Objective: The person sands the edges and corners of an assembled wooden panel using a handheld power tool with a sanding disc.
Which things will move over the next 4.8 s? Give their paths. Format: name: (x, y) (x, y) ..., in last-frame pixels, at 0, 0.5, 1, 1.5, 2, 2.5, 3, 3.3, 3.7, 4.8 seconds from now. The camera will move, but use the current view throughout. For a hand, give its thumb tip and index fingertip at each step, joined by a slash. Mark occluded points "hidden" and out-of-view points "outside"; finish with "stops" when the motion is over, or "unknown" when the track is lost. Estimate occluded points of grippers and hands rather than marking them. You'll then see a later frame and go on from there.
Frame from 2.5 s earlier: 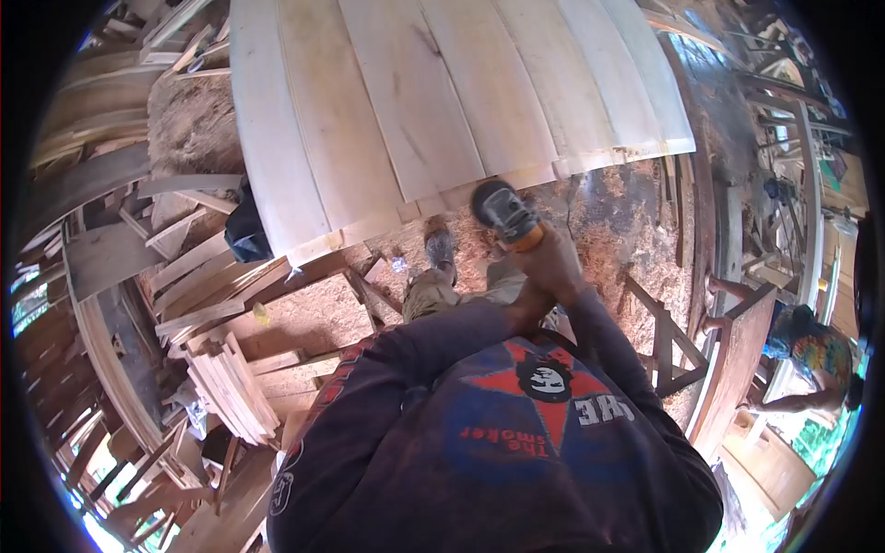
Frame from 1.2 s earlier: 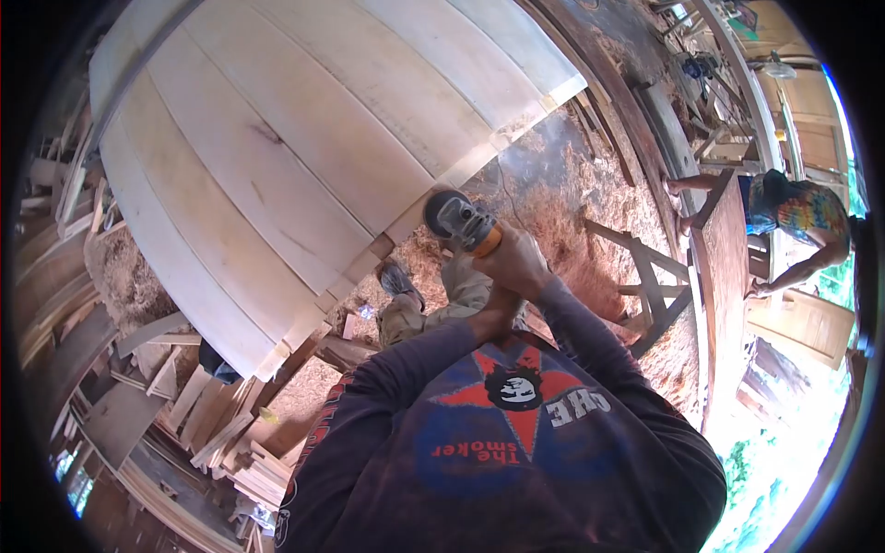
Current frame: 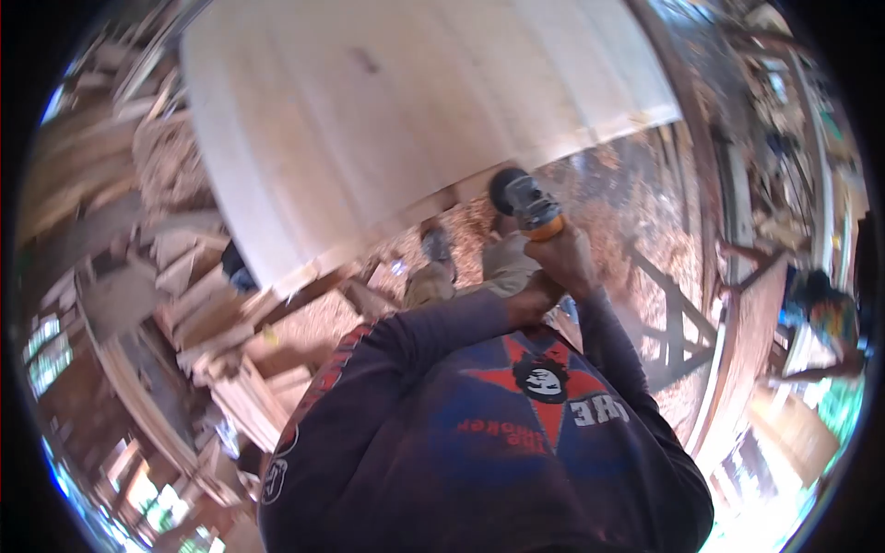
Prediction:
orange and black angle grinder with sanding disc: (536, 213) (438, 243) (385, 263) (338, 286) (363, 275) (395, 262) (439, 244) (484, 229) (516, 216) (536, 211)
left hand: (566, 277)/(568, 276) (513, 291)/(514, 276) (469, 310)/(471, 295) (412, 317)/(408, 301) (452, 304)/(443, 278) (480, 323)/(483, 296) (515, 302)/(516, 274) (540, 291)/(547, 275) (562, 285)/(568, 266) (580, 285)/(573, 276)
right hand: (531, 240)/(546, 225) (424, 282)/(441, 262) (379, 299)/(389, 270) (344, 311)/(348, 285) (355, 305)/(361, 278) (390, 289)/(403, 264) (438, 274)/(455, 249) (477, 257)/(492, 233) (507, 240)/(525, 221) (521, 239)/(532, 231)

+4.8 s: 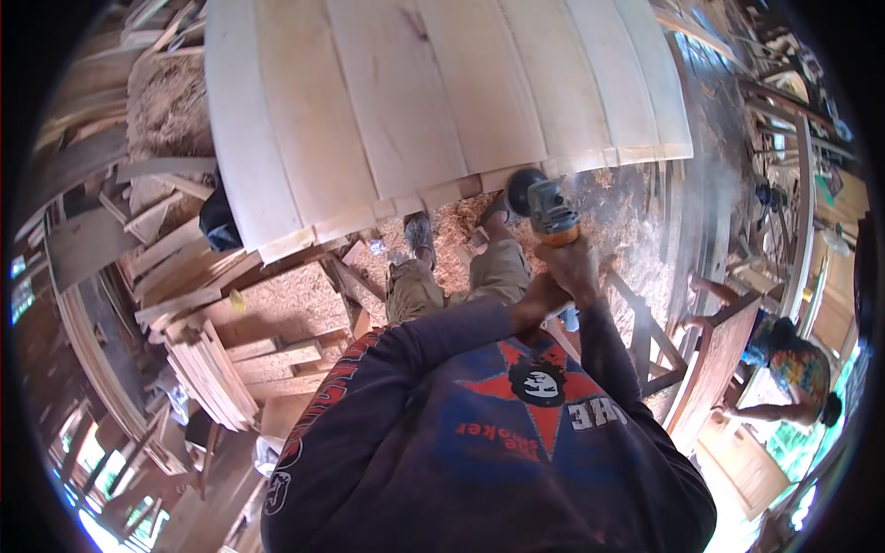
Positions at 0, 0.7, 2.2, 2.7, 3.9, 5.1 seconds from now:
orange and black angle grinder with sanding disc: (553, 218) (445, 231) (483, 225) (350, 257) (339, 258) (336, 269)
left hand: (580, 297)/(572, 287) (512, 302)/(516, 288) (532, 296)/(534, 288) (439, 304)/(441, 293) (420, 293)/(425, 283) (417, 304)/(416, 284)
right hand: (542, 244)/(550, 238) (428, 272)/(448, 246) (459, 265)/(477, 246) (351, 299)/(354, 268) (330, 304)/(343, 282) (328, 309)/(337, 292)

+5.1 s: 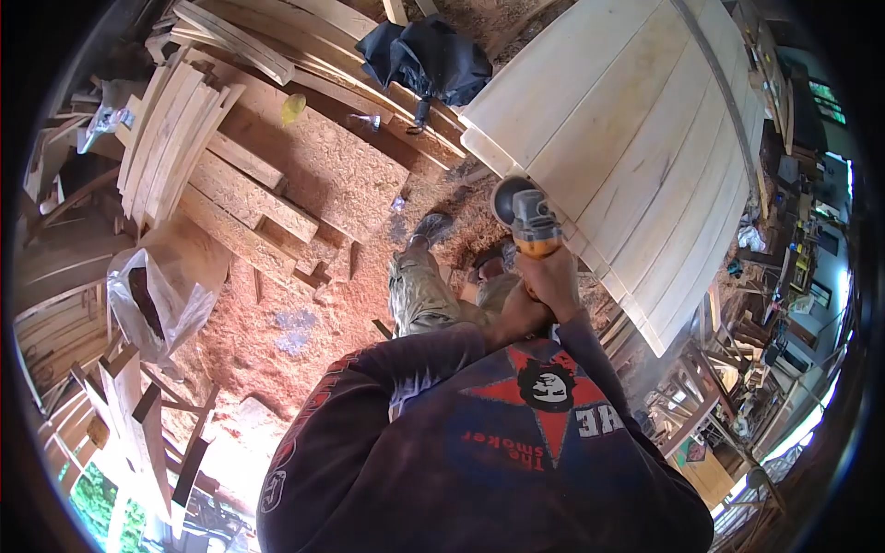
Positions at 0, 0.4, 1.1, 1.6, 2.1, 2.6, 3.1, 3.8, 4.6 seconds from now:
orange and black angle grinder with sanding disc: (535, 231) (501, 194) (506, 195) (533, 220) (488, 173) (529, 215) (550, 256) (582, 301) (574, 297)
left hand: (561, 312)/(553, 295) (545, 264)/(541, 256) (549, 282)/(551, 273) (558, 296)/(555, 293) (529, 263)/(536, 250) (547, 317)/(553, 294) (543, 348)/(548, 337) (544, 363)/(546, 357) (535, 355)/(534, 349)
right hand: (522, 253)/(529, 248) (490, 222)/(504, 212) (494, 220)/(516, 209) (521, 243)/(531, 234) (482, 202)/(498, 193) (529, 244)/(536, 235) (554, 276)/(564, 270) (586, 312)/(591, 306) (590, 320)/(592, 316)

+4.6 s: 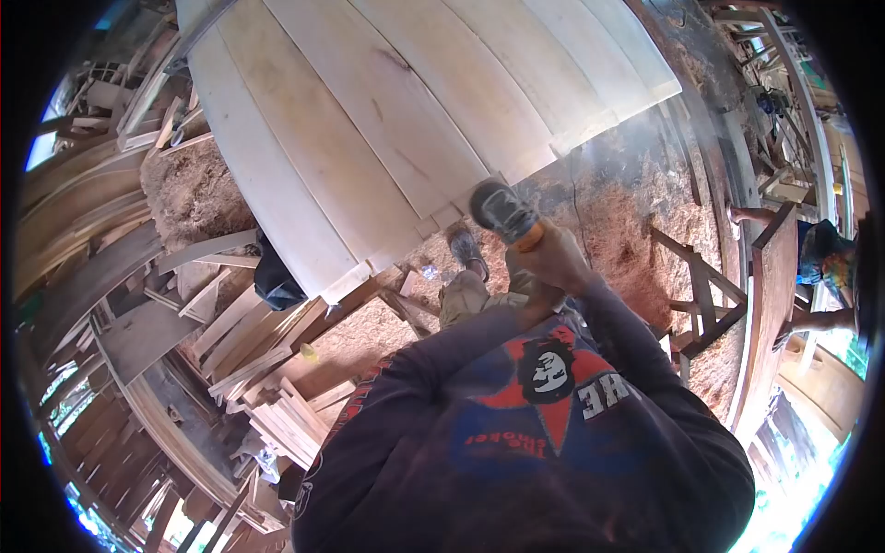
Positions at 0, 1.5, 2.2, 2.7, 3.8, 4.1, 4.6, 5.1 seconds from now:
orange and black angle grinder with sanding disc: (516, 224) (553, 205) (568, 203) (622, 189) (698, 132) (697, 116) (692, 112) (696, 103)
left hand: (569, 281)/(567, 274) (575, 267)/(573, 256) (586, 280)/(585, 271) (622, 294)/(629, 269) (675, 176)/(658, 142) (689, 153)/(668, 125) (691, 147)/(666, 126) (685, 139)/(669, 123)
right hand: (522, 250)/(529, 233) (546, 227)/(562, 218) (558, 232)/(571, 225) (603, 241)/(594, 221) (693, 129)/(683, 127) (689, 117)/(682, 116) (683, 114)/(677, 116) (688, 94)/(684, 99)

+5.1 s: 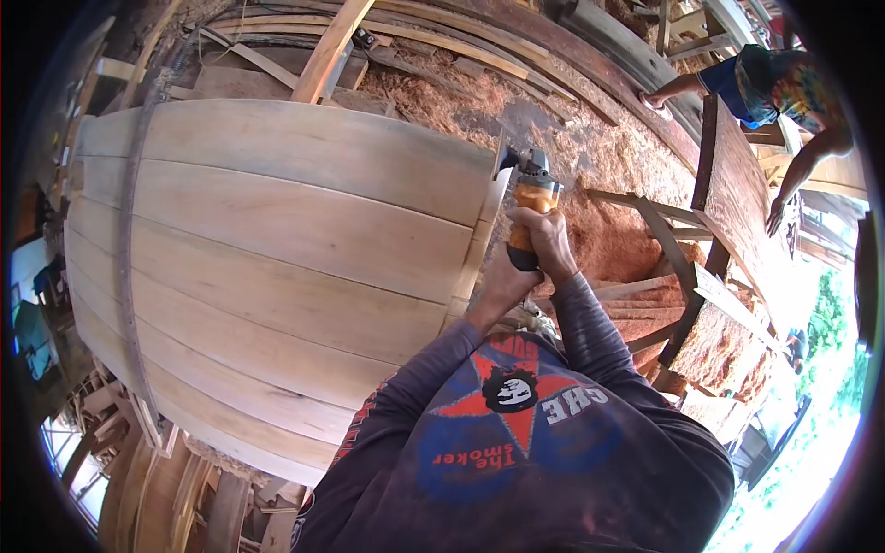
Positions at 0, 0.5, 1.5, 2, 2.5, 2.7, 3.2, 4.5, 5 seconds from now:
orange and black angle grinder with sanding disc: (534, 195) (551, 198) (524, 195) (533, 209) (506, 197) (525, 212) (532, 214) (534, 202) (538, 213)
left hand: (540, 273)/(517, 249) (546, 281)/(512, 249) (547, 275)/(526, 245) (535, 291)/(502, 257) (535, 282)/(524, 253) (533, 293)/(515, 265) (539, 293)/(507, 266) (535, 278)/(512, 253) (538, 293)/(522, 269)
right hand: (516, 212)/(515, 213) (540, 215)/(529, 214) (509, 221)/(512, 207) (523, 231)/(514, 228) (494, 227)/(499, 212) (513, 236)/(507, 230) (523, 238)/(513, 232) (524, 226)/(515, 222) (522, 238)/(517, 232)

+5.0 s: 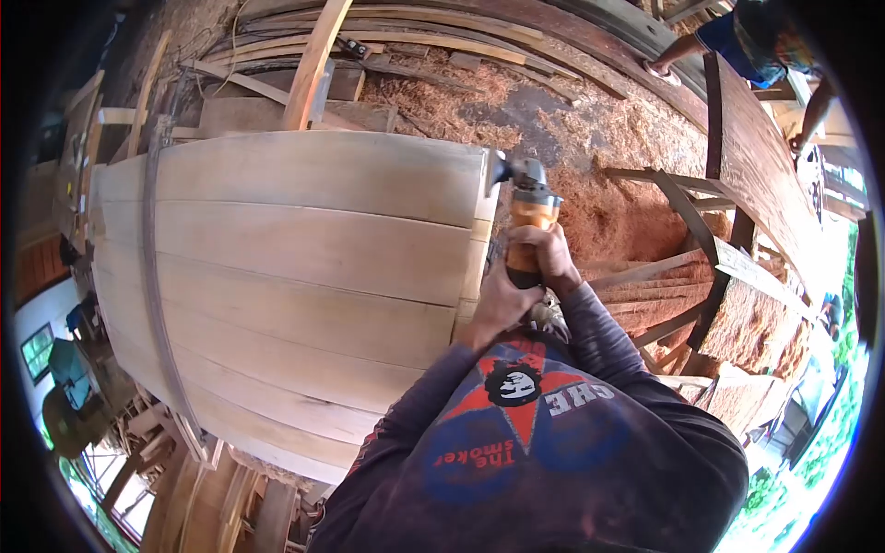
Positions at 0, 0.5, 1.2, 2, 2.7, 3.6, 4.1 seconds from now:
orange and black angle grinder with sanding disc: (532, 206) (525, 218) (536, 212) (513, 199) (530, 193) (526, 230) (514, 230)
left hand: (541, 288)/(525, 264) (535, 295)/(504, 270) (546, 292)/(515, 266) (531, 283)/(523, 264) (547, 273)/(511, 248) (535, 306)/(501, 270) (525, 305)/(518, 283)
right hand: (516, 235)/(511, 228) (517, 244)/(509, 237) (523, 238)/(517, 229) (496, 223)/(500, 211) (523, 215)/(512, 213) (517, 254)/(510, 247) (498, 257)/(496, 246)

